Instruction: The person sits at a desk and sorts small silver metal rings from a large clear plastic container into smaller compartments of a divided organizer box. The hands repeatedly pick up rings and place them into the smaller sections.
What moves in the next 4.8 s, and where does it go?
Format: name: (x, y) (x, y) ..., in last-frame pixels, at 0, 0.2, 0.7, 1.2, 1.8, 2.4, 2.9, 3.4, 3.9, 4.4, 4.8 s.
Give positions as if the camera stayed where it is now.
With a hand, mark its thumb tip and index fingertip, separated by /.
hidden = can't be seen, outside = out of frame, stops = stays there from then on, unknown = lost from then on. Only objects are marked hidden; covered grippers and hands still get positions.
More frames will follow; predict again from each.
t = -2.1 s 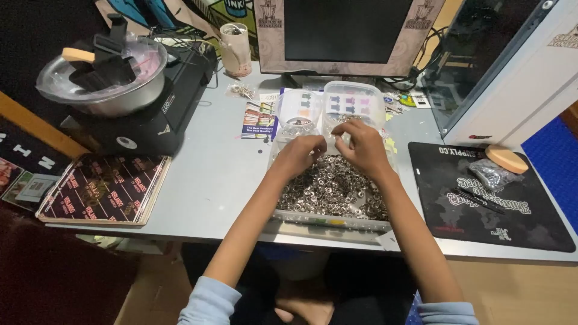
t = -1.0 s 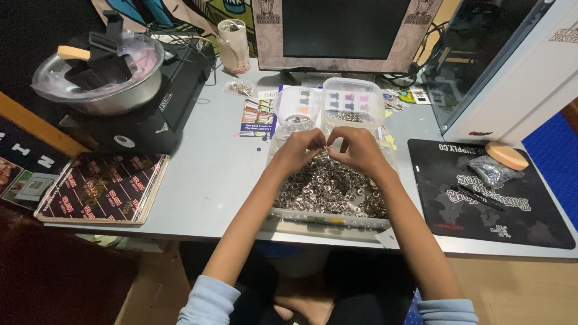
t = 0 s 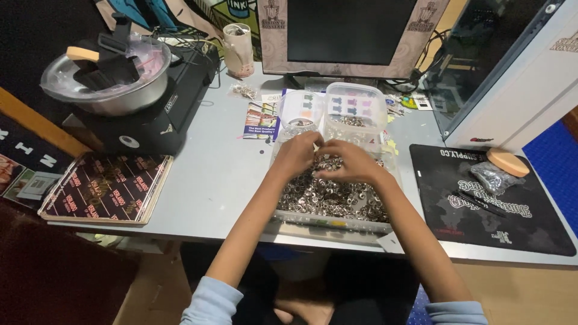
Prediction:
left hand: (314, 152)/(320, 148) (311, 150)/(319, 146) (316, 159)/(322, 156) (324, 165)/(326, 155) (320, 157)/(326, 152) (304, 131)/(307, 119) (314, 134)/(319, 125) (324, 150)/(326, 146) (322, 158)/(325, 152) (324, 158)/(326, 151) (324, 154)/(323, 151)
right hand: (312, 175)/(313, 157) (314, 196)/(311, 174) (331, 160)/(330, 158) (329, 157)/(325, 157) (332, 161)/(329, 146) (331, 166)/(326, 159) (327, 177)/(327, 166) (330, 174)/(327, 171) (329, 163)/(324, 157) (334, 157)/(331, 146) (335, 159)/(331, 143)

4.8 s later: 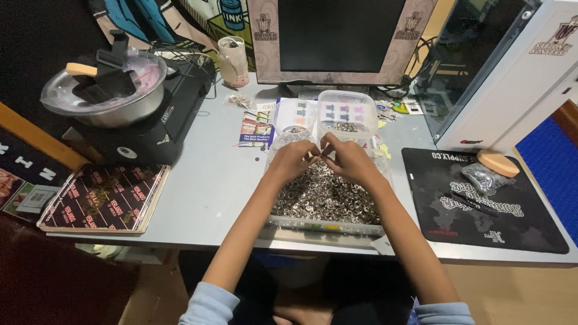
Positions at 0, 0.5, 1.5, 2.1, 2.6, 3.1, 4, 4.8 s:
small silver metal ring: hidden hidden hidden hidden (325, 158) (321, 159) (323, 158) (300, 132)
left hand: (317, 159)/(317, 156) (293, 132)/(288, 133) (302, 134)/(302, 132) (311, 144)/(311, 142) (317, 151)/(317, 148) (320, 160)/(320, 155) (322, 163)/(323, 157) (300, 136)/(300, 134)
right hand: (327, 164)/(323, 149) (323, 174)/(321, 169) (324, 183)/(323, 178) (325, 168)/(322, 164) (329, 160)/(324, 152) (325, 163)/(323, 158) (324, 162)/(322, 158) (335, 171)/(327, 165)

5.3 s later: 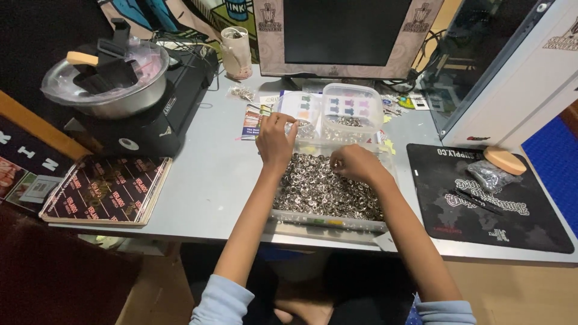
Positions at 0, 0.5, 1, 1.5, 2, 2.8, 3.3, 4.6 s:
small silver metal ring: hidden hidden (326, 147) (324, 149) (325, 149) (324, 148) (326, 147) (344, 121)
left hand: (295, 125)/(293, 124) (304, 125)/(302, 124) (321, 152)/(324, 144) (322, 155)/(319, 149) (322, 155)/(325, 150) (320, 147)/(322, 146) (324, 146)/(321, 152) (313, 169)/(316, 165)
right hand: (334, 172)/(329, 166) (336, 172)/(334, 167) (331, 151)/(329, 144) (329, 150)/(328, 146) (327, 154)/(326, 150) (326, 157)/(324, 147) (330, 153)/(325, 146) (347, 139)/(346, 121)

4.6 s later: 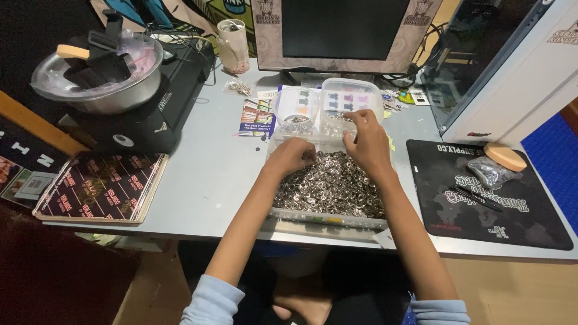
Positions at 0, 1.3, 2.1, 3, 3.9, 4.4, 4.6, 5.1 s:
small silver metal ring: hidden hidden hidden hidden hidden (321, 158) (321, 154) (301, 117)
left hand: (312, 165)/(315, 161) (321, 159)/(321, 155) (311, 161)/(314, 158) (311, 160)/(315, 159) (309, 160)/(314, 157) (319, 161)/(319, 157) (319, 158)/(319, 155) (301, 119)/(298, 117)
right hand: (347, 134)/(345, 117) (330, 162)/(326, 156) (339, 135)/(339, 123) (332, 163)/(327, 163) (335, 160)/(329, 157) (331, 160)/(322, 156) (331, 158)/(320, 151) (329, 177)/(335, 174)

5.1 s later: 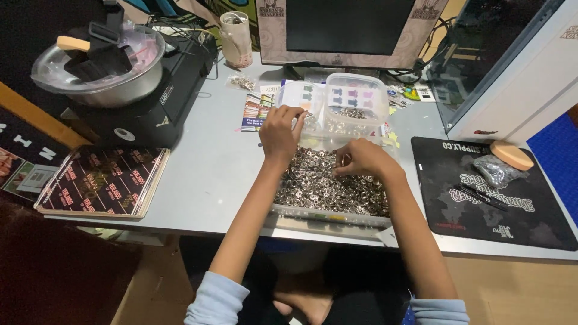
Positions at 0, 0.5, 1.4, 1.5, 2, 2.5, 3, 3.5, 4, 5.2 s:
small silver metal ring: hidden hidden hidden hidden (329, 156) (330, 150) (345, 121) hidden hidden hidden
left hand: (305, 115)/(302, 113) (292, 113)/(293, 108) (323, 152)/(325, 150) (323, 153)/(326, 150) (319, 151)/(321, 150) (324, 152)/(327, 149) (319, 163)/(321, 159) (320, 165)/(322, 160) (322, 137)/(322, 136) (318, 137)/(322, 136)
right hand: (333, 174)/(339, 171) (336, 176)/(337, 173) (340, 151)/(333, 149) (339, 150)/(333, 150) (334, 159)/(331, 155) (336, 151)/(329, 145) (349, 129)/(342, 122) (338, 136)/(339, 133) (344, 136)/(338, 123) (339, 170)/(334, 166)

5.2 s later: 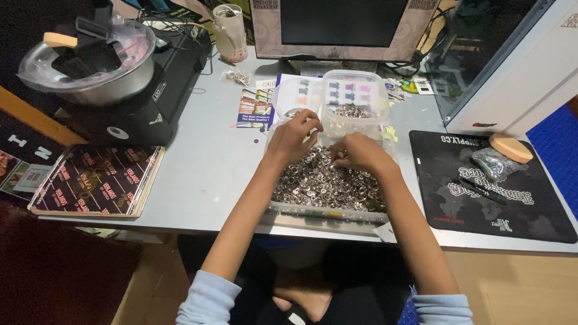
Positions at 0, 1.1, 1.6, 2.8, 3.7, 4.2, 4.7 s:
small silver metal ring: hidden (325, 146) (325, 149) (315, 123) hidden hidden hidden
left hand: (314, 133)/(318, 132) (321, 152)/(325, 146) (321, 153)/(322, 149) (316, 127)/(312, 125) (310, 124)/(315, 122) (322, 143)/(326, 128) (321, 143)/(322, 138)
right hand: (336, 166)/(331, 162) (332, 151)/(325, 147) (328, 149)/(324, 149) (329, 148)/(327, 143) (331, 165)/(330, 162) (332, 146)/(330, 132) (331, 143)/(328, 124)

